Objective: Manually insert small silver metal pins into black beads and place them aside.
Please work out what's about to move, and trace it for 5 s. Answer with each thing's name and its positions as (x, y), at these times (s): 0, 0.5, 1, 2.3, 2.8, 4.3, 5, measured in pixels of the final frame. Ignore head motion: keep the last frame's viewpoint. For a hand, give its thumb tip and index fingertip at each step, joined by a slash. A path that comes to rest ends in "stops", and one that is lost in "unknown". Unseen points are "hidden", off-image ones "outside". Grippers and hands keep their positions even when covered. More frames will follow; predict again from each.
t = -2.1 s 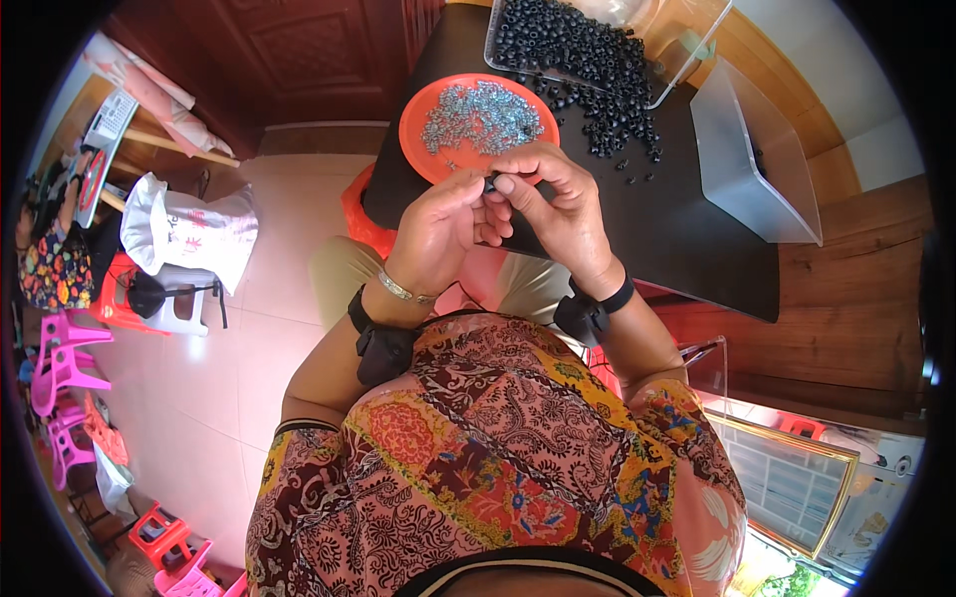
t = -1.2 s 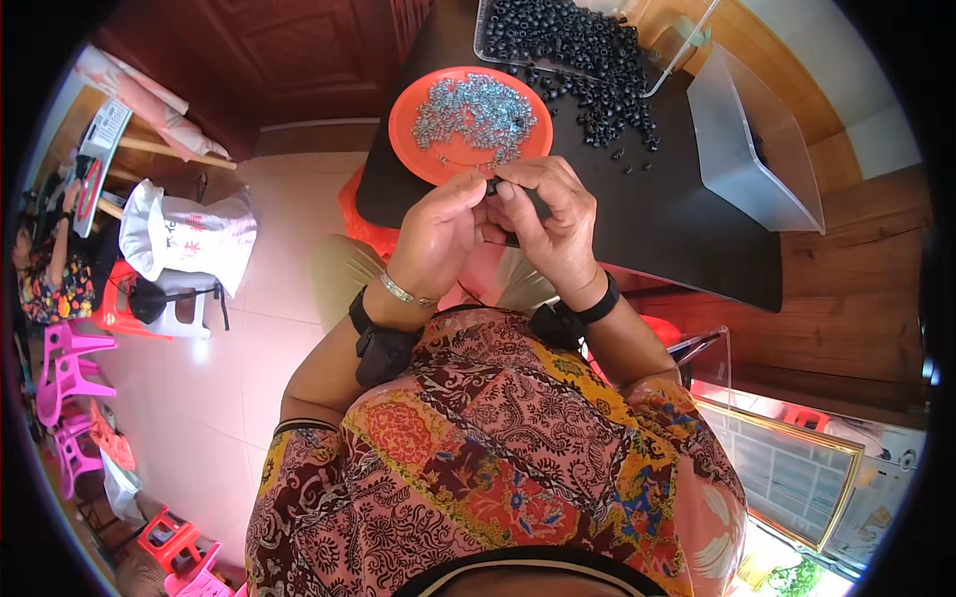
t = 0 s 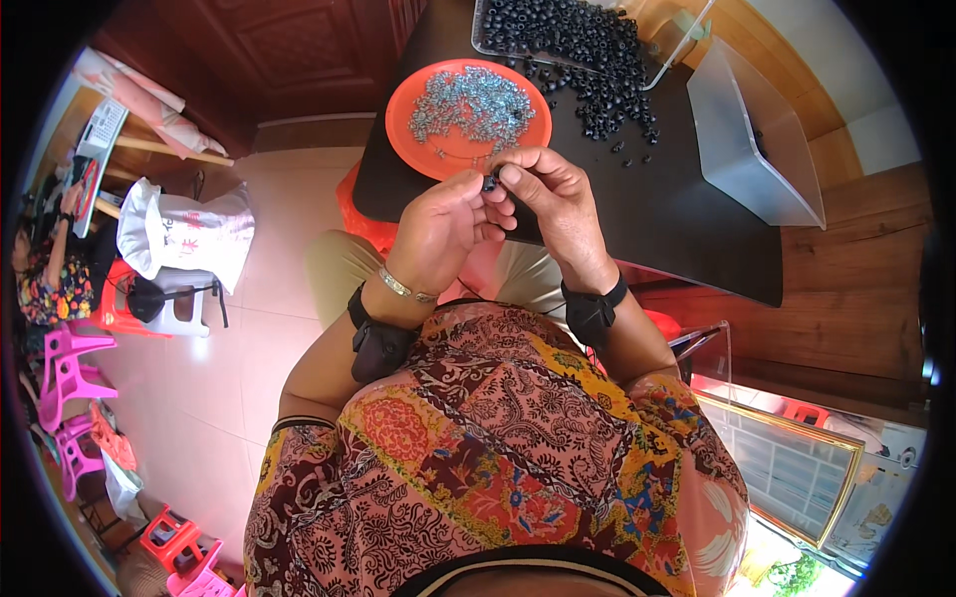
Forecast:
left hand: (470, 173)/(493, 190) (472, 173)/(500, 180) (470, 174)/(498, 180) (464, 177)/(497, 182) (465, 175)/(503, 192) (468, 180)/(491, 186) (471, 195)/(486, 205)
right hand: (508, 172)/(494, 167) (505, 181)/(493, 174) (502, 182)/(493, 174) (486, 200)/(491, 175) (622, 115)/(627, 107) (494, 192)/(482, 172) (495, 199)/(484, 188)

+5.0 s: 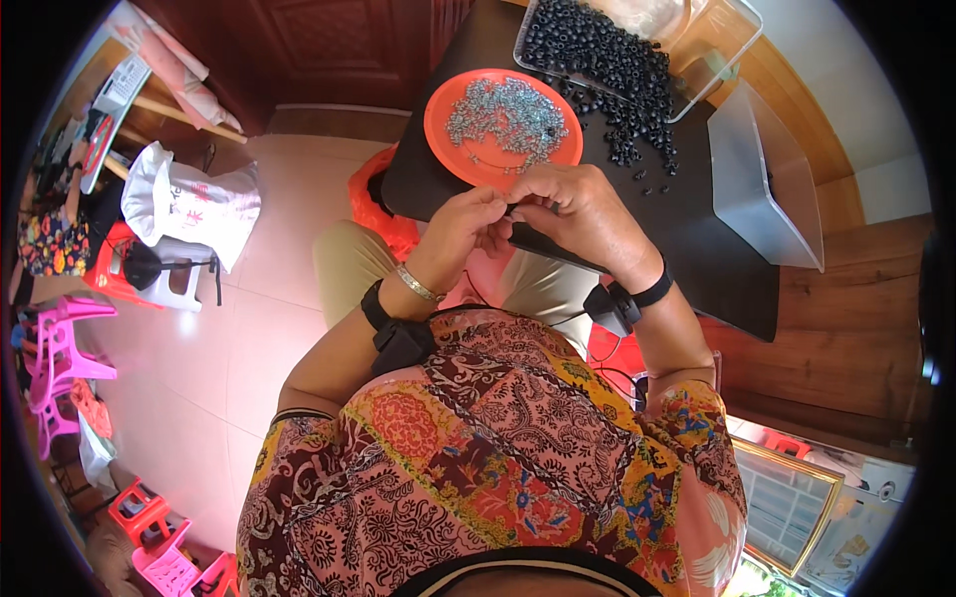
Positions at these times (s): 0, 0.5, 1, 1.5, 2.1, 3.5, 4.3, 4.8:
black bead: (509, 209) (505, 206) (487, 189) (485, 189) (489, 191) (492, 198) (491, 186) (476, 184)
left hand: (499, 204)/(512, 215) (495, 199)/(505, 219) (474, 184)/(494, 198) (472, 185)/(493, 200) (475, 182)/(496, 196) (477, 191)/(494, 205) (473, 178)/(497, 194) (461, 179)/(483, 193)
right hand: (525, 211)/(517, 199) (519, 213)/(511, 200) (552, 146)/(545, 137) (514, 168)/(510, 162) (504, 178)/(502, 170) (555, 135)/(554, 128) (529, 177)/(520, 163) (591, 115)/(584, 104)

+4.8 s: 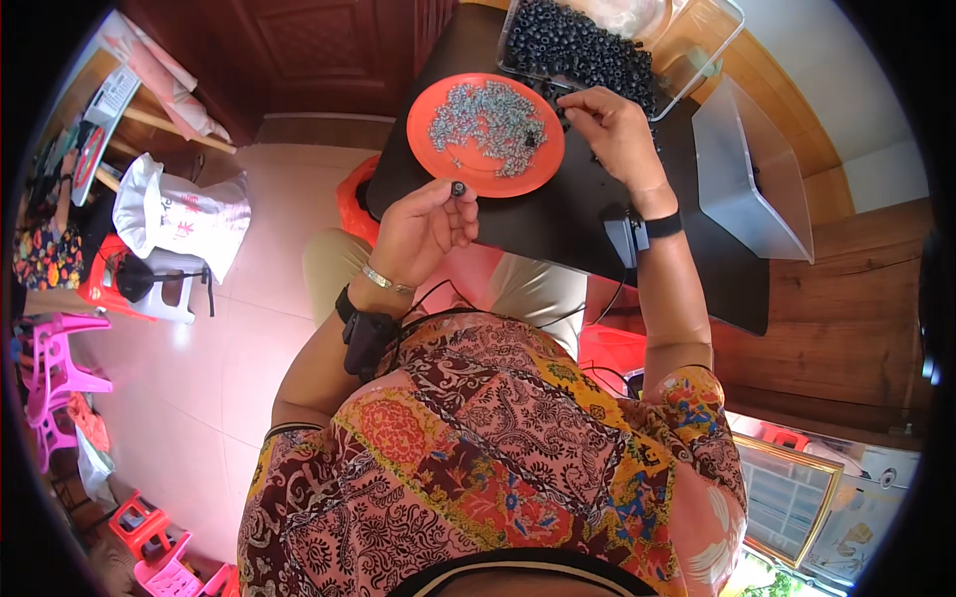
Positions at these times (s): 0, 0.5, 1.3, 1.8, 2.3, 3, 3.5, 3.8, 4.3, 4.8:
black bead: (459, 188) (459, 189) (430, 123) (414, 87) (587, 74) (579, 83) (585, 85) stops
left hand: (444, 184)/(466, 196) (445, 182)/(467, 196) (444, 99)/(470, 114) (405, 83)/(421, 92) (574, 65)/(591, 86) (564, 72)/(585, 91) (570, 72)/(590, 94) (561, 72)/(580, 92) (565, 75)/(586, 95) (568, 81)/(586, 100)
right hand: (572, 115)/(565, 104) (541, 139)/(534, 130) (536, 129)/(539, 121) (544, 121)/(548, 116) (598, 92)/(592, 88) (603, 90)/(596, 80) (605, 93)/(601, 79) (594, 94)/(592, 82) (607, 84)/(597, 73) (596, 86)/(582, 77)

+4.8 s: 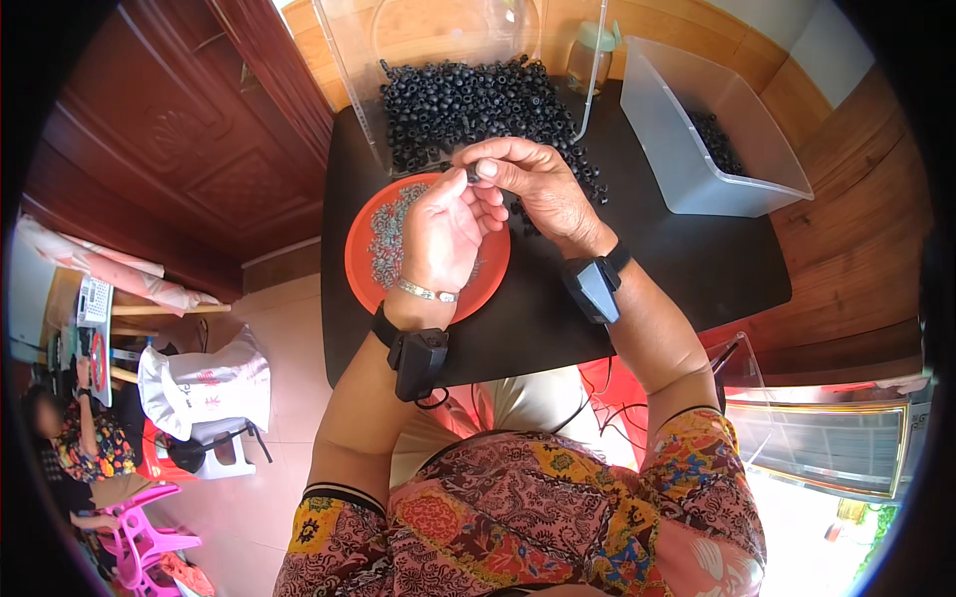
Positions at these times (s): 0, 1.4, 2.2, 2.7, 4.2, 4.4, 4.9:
right hand: (480, 165)/(463, 160) (485, 171)/(472, 160) (487, 164)/(472, 157) (481, 163)/(473, 157) (470, 194)/(470, 164) (473, 190)/(474, 165) (478, 169)/(468, 164)

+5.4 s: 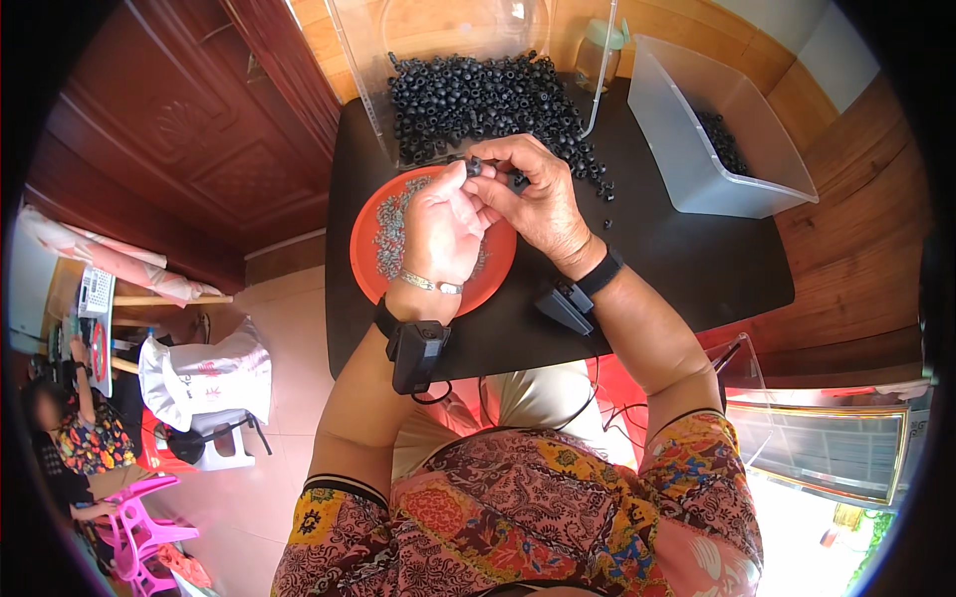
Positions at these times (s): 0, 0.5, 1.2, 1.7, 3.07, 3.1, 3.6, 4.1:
orange plate of silver pins: (433, 242) (433, 242) (433, 242) (433, 242) (461, 228) (465, 224) (473, 214) (473, 214)
left hand: (452, 164)/(477, 165) (453, 162)/(480, 162) (459, 165)/(484, 167) (441, 169)/(465, 167) (399, 152)/(419, 156) (399, 153)/(419, 157) (408, 154)/(430, 158) (452, 158)/(478, 168)
right hand: (475, 187)/(478, 157) (471, 191)/(478, 161) (480, 186)/(481, 159) (469, 195)/(465, 180) (505, 180)/(512, 167) (509, 177)/(516, 164) (608, 149)/(605, 148) (552, 164)/(544, 143)

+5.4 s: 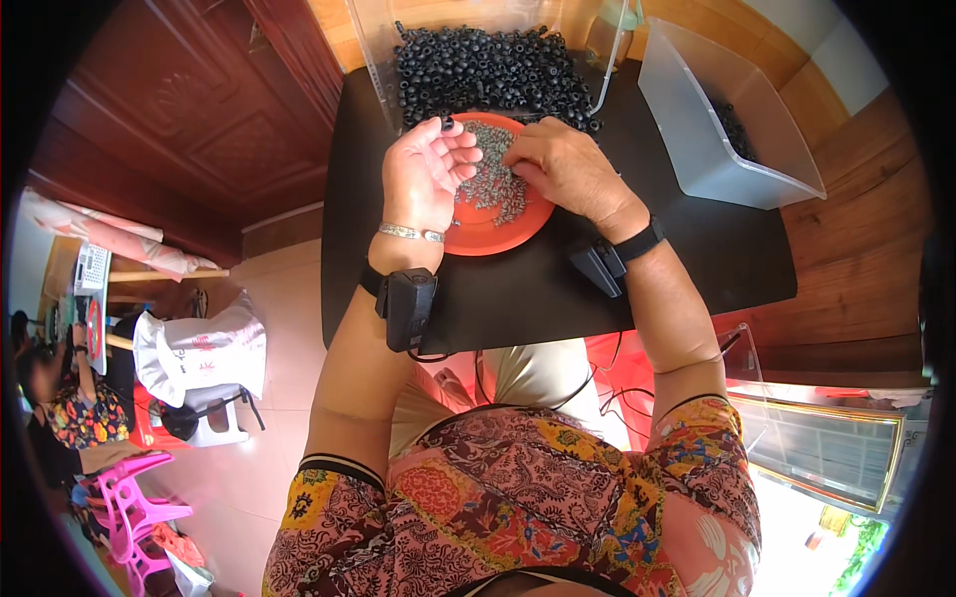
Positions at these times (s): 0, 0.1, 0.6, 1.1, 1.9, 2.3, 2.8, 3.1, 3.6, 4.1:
black bead: (447, 122) (444, 123) (443, 121) (445, 119) (489, 140) (494, 142) (466, 126) (465, 127) (484, 137) (483, 139)
left hand: (432, 119)/(455, 129) (430, 118)/(451, 128) (429, 117)/(452, 128) (430, 118)/(456, 127) (479, 137)/(497, 142) (484, 132)/(506, 141) (452, 123)/(475, 135) (451, 123)/(474, 135) (464, 132)/(490, 144) (466, 133)/(488, 145)
right hand: (524, 169)/(516, 160) (519, 175)/(513, 165) (503, 187)/(500, 180) (483, 219)/(481, 217) (501, 144)/(500, 132) (501, 149)/(505, 134) (519, 170)/(512, 165) (509, 160)/(500, 152) (513, 134)/(502, 128) (506, 135)/(495, 135)

